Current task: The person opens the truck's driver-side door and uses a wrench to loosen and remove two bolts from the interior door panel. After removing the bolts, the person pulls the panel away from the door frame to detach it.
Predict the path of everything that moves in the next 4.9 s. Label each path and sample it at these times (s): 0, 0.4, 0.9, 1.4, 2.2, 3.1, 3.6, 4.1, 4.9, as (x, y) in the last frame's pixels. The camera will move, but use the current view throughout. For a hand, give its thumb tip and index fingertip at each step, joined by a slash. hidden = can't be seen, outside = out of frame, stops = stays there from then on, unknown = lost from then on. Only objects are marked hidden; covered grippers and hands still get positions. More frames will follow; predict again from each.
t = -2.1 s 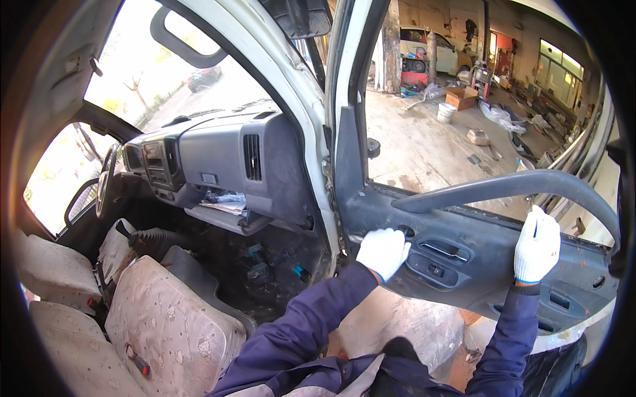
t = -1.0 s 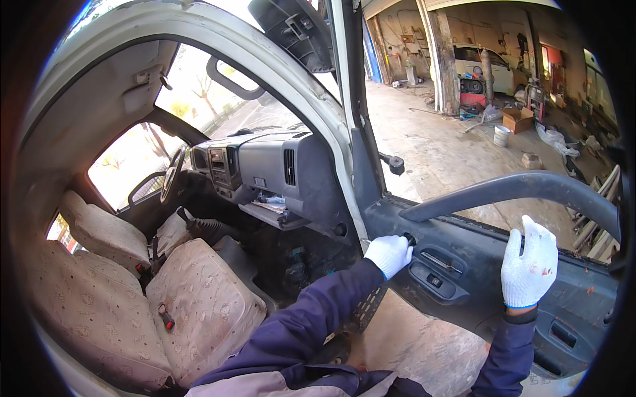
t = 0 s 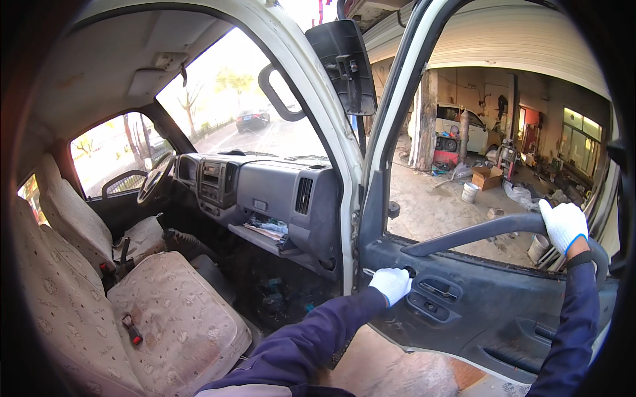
metal socket wrench: (384, 276) (398, 278) (398, 279) (400, 278) (395, 280) (388, 278) (388, 280) (390, 278) (402, 278)
right hand: (551, 217)/(547, 203) (546, 209)/(551, 209) (550, 209)/(547, 196) (557, 211)/(549, 191) (561, 209)/(549, 187) (561, 208)/(550, 181) (563, 208)/(550, 182) (562, 210)/(551, 181) (575, 198)/(559, 178)

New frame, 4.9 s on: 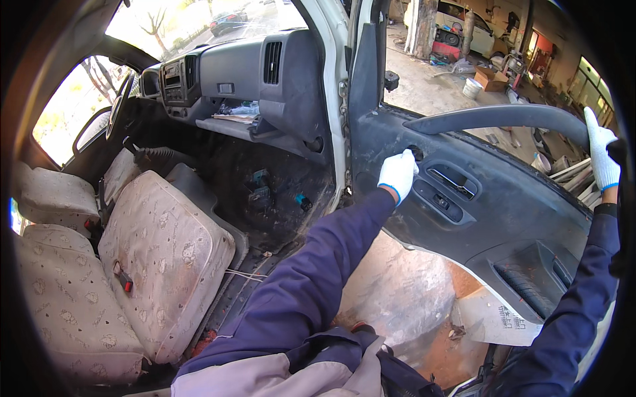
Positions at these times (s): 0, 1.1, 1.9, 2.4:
metal socket wrench: (403, 163) (400, 162) (390, 162) (398, 163)

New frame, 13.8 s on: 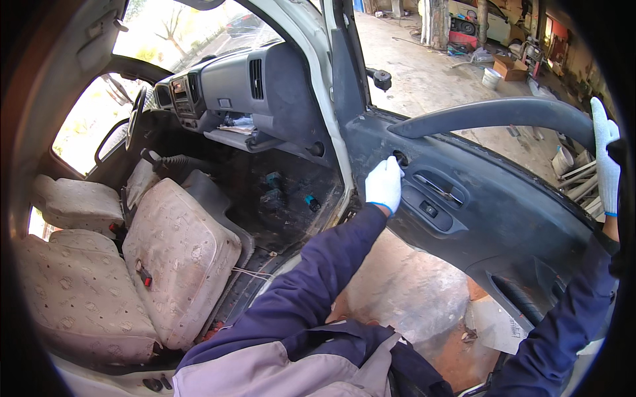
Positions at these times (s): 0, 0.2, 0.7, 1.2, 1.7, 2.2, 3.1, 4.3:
left hand: (397, 169)/(397, 170) (401, 173)/(391, 171) (404, 182)/(394, 179) (407, 188)/(395, 184) (402, 187)/(401, 183) (394, 170)/(391, 165) (394, 178)/(389, 168) (389, 177)/(379, 170)
right hand: (597, 123)/(604, 124) (600, 130)/(597, 108) unknown

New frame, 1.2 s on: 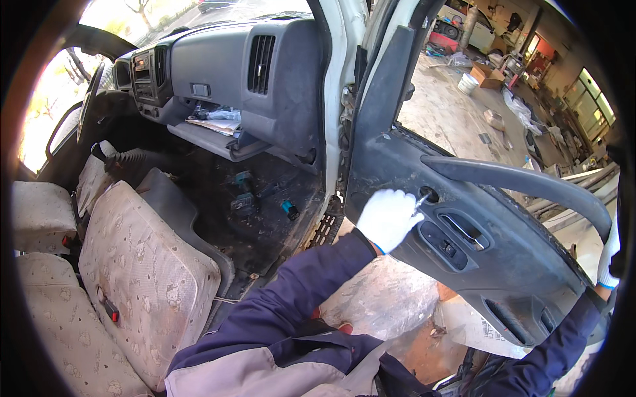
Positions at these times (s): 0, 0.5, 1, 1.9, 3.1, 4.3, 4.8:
metal socket wrench: (411, 206) (405, 201) (399, 199) (404, 196) stops
left hand: (419, 217)/(406, 211) (409, 212)/(407, 207) (408, 198)/(403, 190) (407, 206)/(402, 194) (402, 204)/(391, 196) stops
right hand: (617, 223)/(622, 205) (611, 219)/(613, 192) (611, 215)/(612, 182) (611, 213)/(611, 177) (608, 207)/(608, 171) stops

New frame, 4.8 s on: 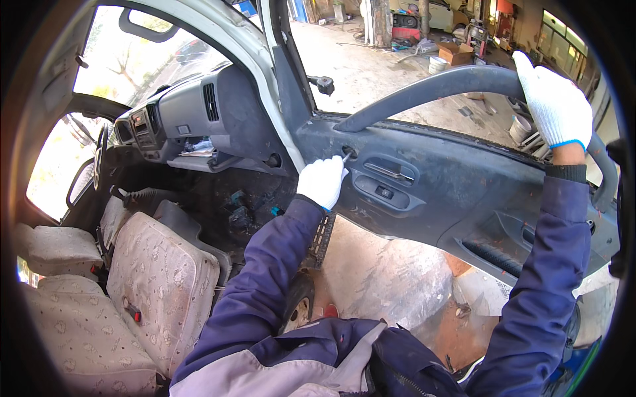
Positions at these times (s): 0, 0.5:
metal socket wrench: (340, 164) (350, 184)

